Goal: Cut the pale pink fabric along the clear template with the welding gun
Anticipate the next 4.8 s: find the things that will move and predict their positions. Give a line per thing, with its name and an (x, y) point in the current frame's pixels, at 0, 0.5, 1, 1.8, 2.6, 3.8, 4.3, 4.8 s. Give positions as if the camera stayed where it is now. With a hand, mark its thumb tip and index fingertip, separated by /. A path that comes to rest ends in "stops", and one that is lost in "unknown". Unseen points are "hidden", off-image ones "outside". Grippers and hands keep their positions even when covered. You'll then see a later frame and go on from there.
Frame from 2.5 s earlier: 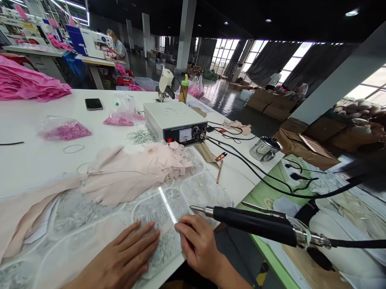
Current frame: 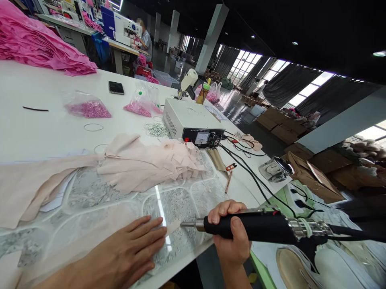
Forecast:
black-handled welding gun: (253, 227) (252, 226) (252, 227) (245, 225) (249, 230) (238, 231) (235, 228) (241, 236)
right hand: (236, 216)/(230, 214) (235, 215)/(228, 212) (234, 217)/(228, 213) (227, 214)/(223, 210) (229, 219)/(225, 216) (219, 223)/(215, 215) (215, 218)/(212, 216) (219, 228)/(215, 222)

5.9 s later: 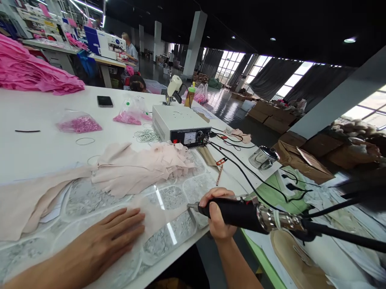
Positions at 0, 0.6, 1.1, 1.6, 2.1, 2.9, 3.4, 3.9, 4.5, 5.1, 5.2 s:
black-handled welding gun: (239, 213) (241, 208) (239, 202) (240, 202) (238, 201) (240, 198) (241, 197) (243, 198) (242, 196) stops
pale pink fabric piece: (112, 239) (124, 236) (124, 226) (121, 226) (120, 225) (126, 225) (126, 227) (124, 226) (121, 225) (118, 226) (117, 227)
left hand: (129, 242)/(148, 231) (153, 223)/(167, 215) (151, 227)/(175, 218) (155, 227)/(176, 214) (150, 230)/(176, 218) (157, 231)/(148, 229) (157, 225)/(153, 228) (157, 222)/(151, 221) (154, 233)/(157, 226) (154, 233)/(158, 229) (153, 234)/(158, 229)
right hand: (211, 203)/(215, 198) (217, 196)/(220, 192) (217, 193)/(219, 190) (218, 192)/(219, 189) (217, 192)/(218, 189) (218, 189)/(219, 186) stops

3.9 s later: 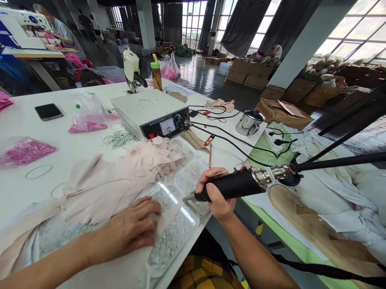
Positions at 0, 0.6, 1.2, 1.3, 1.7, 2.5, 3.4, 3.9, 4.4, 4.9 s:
black-handled welding gun: (234, 185) (232, 184) (231, 184) (231, 183) (229, 186) (229, 191) (220, 199) (215, 209) (212, 210) (218, 204)
pale pink fabric piece: (115, 260) (113, 258) (109, 261) (108, 262) (102, 265) (104, 265) (105, 271) (107, 276) (101, 280) (103, 275)
left hand: (155, 235)/(147, 238) (155, 247)/(156, 238) (155, 247)/(157, 241) (154, 247)/(157, 241) (154, 250)/(158, 242) (155, 249)/(161, 241) (154, 250)/(159, 239) (154, 251)/(162, 240) (154, 251)/(160, 240) (154, 251)/(158, 239)
right hand: (207, 182)/(209, 179) (206, 182)/(208, 177) (207, 180)/(209, 176) (207, 181)/(209, 177) (208, 184)/(207, 179) (205, 188)/(205, 184) (200, 199)/(199, 194) (194, 209)/(193, 203) (191, 210)/(190, 205) (194, 205)/(194, 198)

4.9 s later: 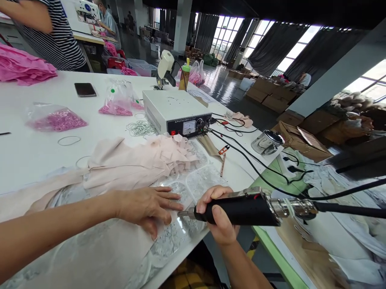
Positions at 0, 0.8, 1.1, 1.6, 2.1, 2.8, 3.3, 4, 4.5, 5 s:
black-handled welding gun: (240, 210) (238, 206) (239, 216) (230, 221) (229, 227) (223, 237) (217, 236) (257, 229) (265, 227) (229, 196)
pale pink fabric piece: (112, 247) (104, 253) (96, 263) (93, 268) (92, 271) (97, 272) (95, 273) (96, 276) (115, 253) (128, 245)
left hand: (159, 239)/(164, 230) (156, 242)/(156, 237) (157, 246)/(158, 240) (158, 247)/(159, 242) (157, 247)/(157, 240) (154, 240)/(159, 241) (155, 241)/(158, 244) (160, 225)/(164, 227) (154, 263)/(166, 240) unknown
right hand: (215, 205)/(214, 199) (215, 202)/(213, 197) (217, 209)/(214, 204) (208, 217)/(204, 210) (203, 222)/(202, 217) (197, 234)/(194, 226) (192, 234)/(191, 225) (233, 219)/(227, 210) (241, 219)/(234, 211) (218, 188)/(214, 187)

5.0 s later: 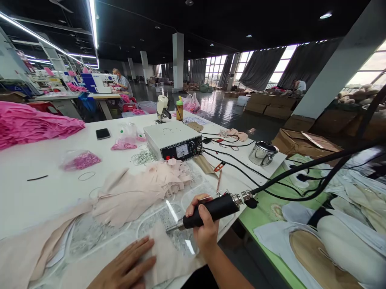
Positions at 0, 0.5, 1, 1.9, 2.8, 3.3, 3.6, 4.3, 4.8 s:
black-handled welding gun: (212, 211) (204, 207) (202, 210) (201, 208) (197, 207) (197, 207) (195, 207) (199, 205) (199, 204)
pale pink fabric piece: (124, 269) (135, 262) (128, 269) (132, 268) (129, 269) (128, 268) (129, 268) (127, 267) (131, 267)
right hand: (201, 204)/(199, 204) (194, 201)/(193, 200) (193, 205)/(189, 203) (189, 203)/(188, 199) (185, 203)/(183, 200) (184, 203)/(184, 202) (183, 203)/(182, 201) (187, 201)/(186, 199) (184, 201)/(185, 198)

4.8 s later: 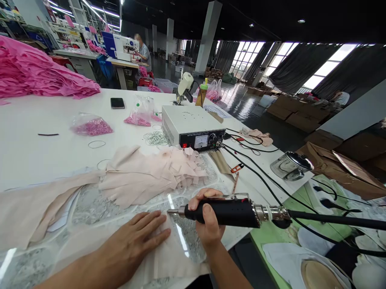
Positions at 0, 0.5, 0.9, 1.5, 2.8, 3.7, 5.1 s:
black-handled welding gun: (224, 212) (224, 212) (234, 220) (230, 219) (228, 214) (238, 224) (289, 286)
left hand: (137, 241)/(172, 232) (136, 241)/(172, 234) (134, 240)/(172, 234) (136, 240)/(172, 234) (136, 242)/(173, 237) (137, 244)/(173, 239) (146, 240)/(177, 239)
right hand: (205, 203)/(205, 199) (205, 203)/(205, 199) (216, 213)/(215, 206) (211, 211)/(209, 208) (208, 205)/(208, 202) (220, 219)/(216, 212) (258, 283)/(250, 258)

